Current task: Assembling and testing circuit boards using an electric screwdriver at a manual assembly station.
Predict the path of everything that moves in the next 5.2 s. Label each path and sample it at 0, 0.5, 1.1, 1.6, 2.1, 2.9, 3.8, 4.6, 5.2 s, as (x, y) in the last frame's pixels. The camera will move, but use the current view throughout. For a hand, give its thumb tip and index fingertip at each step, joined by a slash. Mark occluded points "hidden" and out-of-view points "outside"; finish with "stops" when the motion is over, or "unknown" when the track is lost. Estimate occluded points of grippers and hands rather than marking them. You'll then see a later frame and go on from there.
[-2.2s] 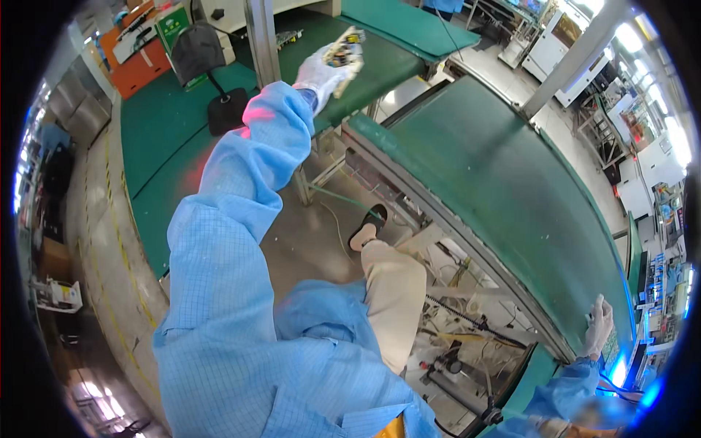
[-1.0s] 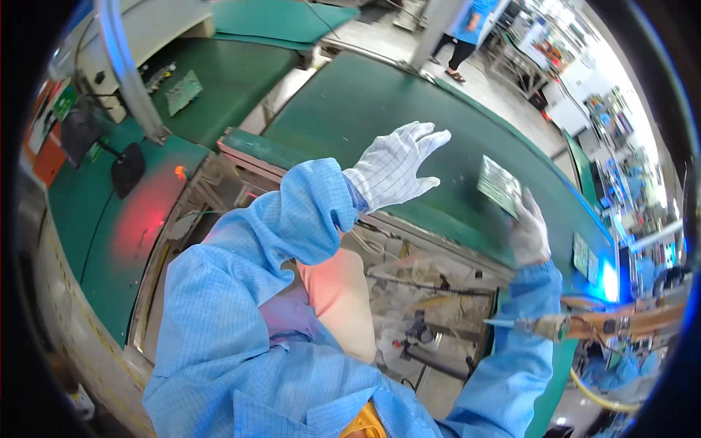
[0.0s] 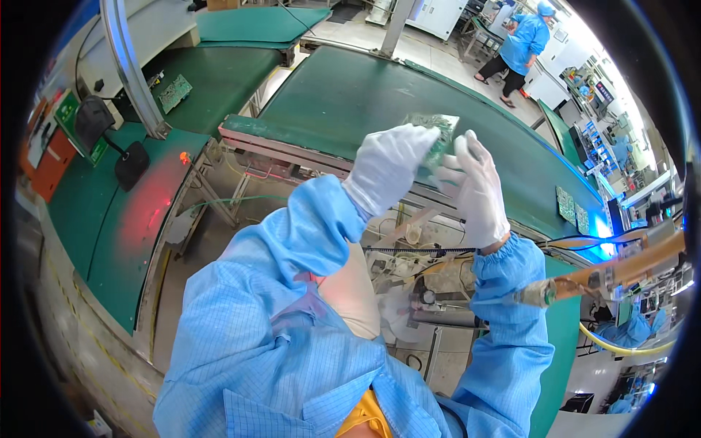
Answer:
green and cream circuit board: (432, 140) (332, 155) (183, 170) (141, 175) (131, 170) (333, 170) (392, 223) (403, 248) (393, 246)
orange dispenser tool with blue tip: (550, 290) (547, 252) (532, 241) (529, 236) (529, 228) (521, 204) (498, 179) (512, 196) (521, 196)
left hand: (420, 157)/(430, 132) (308, 158)/(329, 148) (165, 181)/(177, 165) (125, 186)/(134, 173) (113, 185)/(119, 173) (323, 179)/(338, 158) (385, 238)/(395, 225) (397, 283)/(408, 258) (390, 259)/(400, 244)
right hand: (463, 147)/(469, 136) (617, 257)/(576, 206) (572, 201)/(558, 169) (564, 191)/(552, 168) (563, 188)/(539, 163) (540, 167)/(518, 139) (531, 145)/(502, 115) (522, 167)/(496, 129) (513, 163)/(490, 129)

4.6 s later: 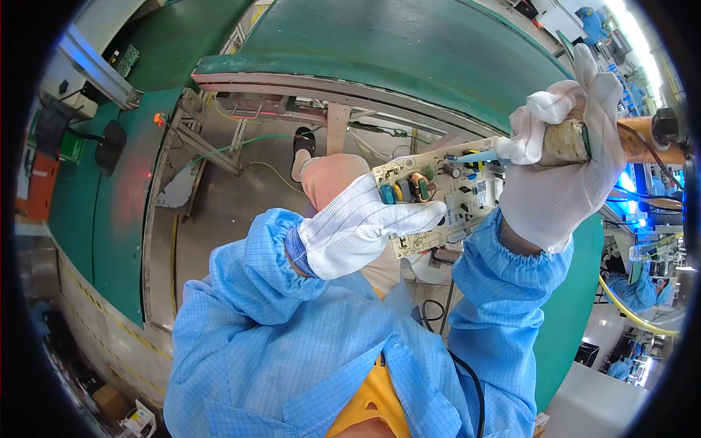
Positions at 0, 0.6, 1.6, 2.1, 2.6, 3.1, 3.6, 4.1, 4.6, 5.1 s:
green and cream circuit board: (438, 197) (424, 194) (430, 198) (427, 200) (414, 185) (415, 183) (391, 159) (205, 18) (165, 41) (145, 53)
orange dispenser tool with blue tip: (584, 141) (592, 143) (591, 148) (586, 150) (592, 164) (592, 166) (609, 174) (608, 248) stops
left hand: (430, 242)/(442, 208) (422, 213)/(431, 189) (419, 198)/(431, 180) (408, 194)/(421, 176) (390, 211)/(396, 175) (383, 176)/(399, 159) (366, 146)/(383, 136) (211, 17)/(199, 10) (177, 51)/(157, 37) (247, 15)/outside
right hand: (602, 108)/(563, 48) (601, 101)/(559, 47) (617, 133)/(580, 79) (618, 143)/(581, 88) (617, 154)/(599, 99) (593, 157)/(605, 107) (644, 181)/(606, 103) (564, 107)/(555, 110) (585, 155)/(589, 161) (582, 152)/(583, 158)

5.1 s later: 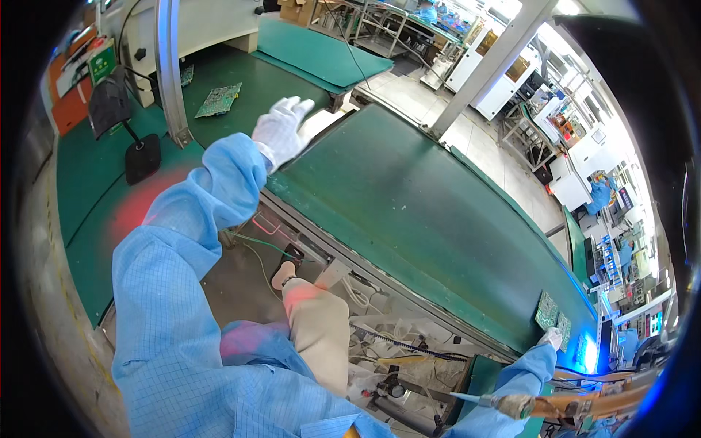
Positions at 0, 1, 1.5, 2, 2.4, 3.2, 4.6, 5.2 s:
green and cream circuit board: (547, 312) (409, 240) (245, 205) (163, 180) (161, 172) (205, 196) (375, 371) (372, 391)
orange dispenser tool with blue tip: (530, 406) (530, 406) (532, 411) (525, 405) (527, 401) (523, 399) (490, 396) (479, 407)
left hand: (309, 132)/(307, 101) (410, 244)/(418, 229) (214, 232)/(232, 206) (128, 206)/(141, 193) (126, 191)/(139, 183) (173, 217)/(193, 193) (370, 378)/(387, 356) (372, 399)/(392, 375)
right hand: (550, 329)/(550, 335) (542, 296)/(538, 270) (582, 412)/(578, 361) (565, 377)/(565, 330) (559, 373)/(565, 330) (559, 370)/(560, 322) (525, 368)/(534, 308) (507, 369)/(511, 320)

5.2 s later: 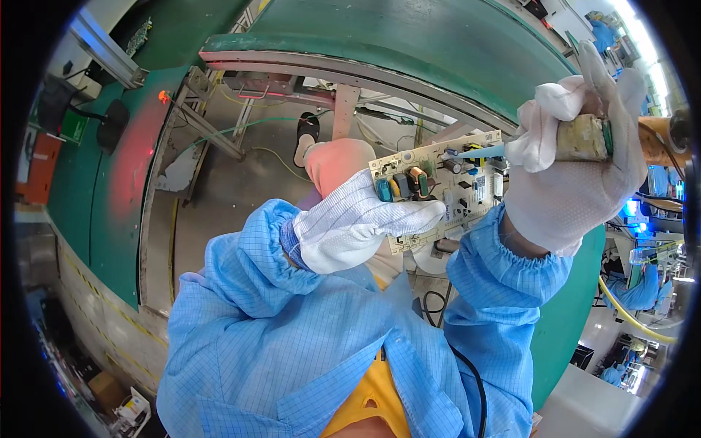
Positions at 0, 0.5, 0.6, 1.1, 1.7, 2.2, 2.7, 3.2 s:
green and cream circuit board: (437, 191) (423, 184) (421, 183) (429, 193) (420, 187) (417, 187) (407, 172) (409, 175)
orange dispenser tool with blue tip: (603, 138) (611, 138) (606, 133) (599, 136) (603, 142) (607, 143) (605, 158) (614, 164)
left hand: (439, 212)/(451, 179) (417, 200)/(431, 177) (406, 199)/(420, 176) (419, 198)/(433, 171) (403, 187)/(417, 164) (395, 187)/(409, 164) (369, 153)/(394, 141) (376, 159)/(397, 148)
right hand: (602, 91)/(570, 40) (609, 103)/(590, 54) (598, 96)/(589, 57) (596, 107)/(592, 69) (605, 109)/(594, 75) (597, 105)/(581, 73) (630, 149)/(608, 92) (607, 136)/(598, 87)

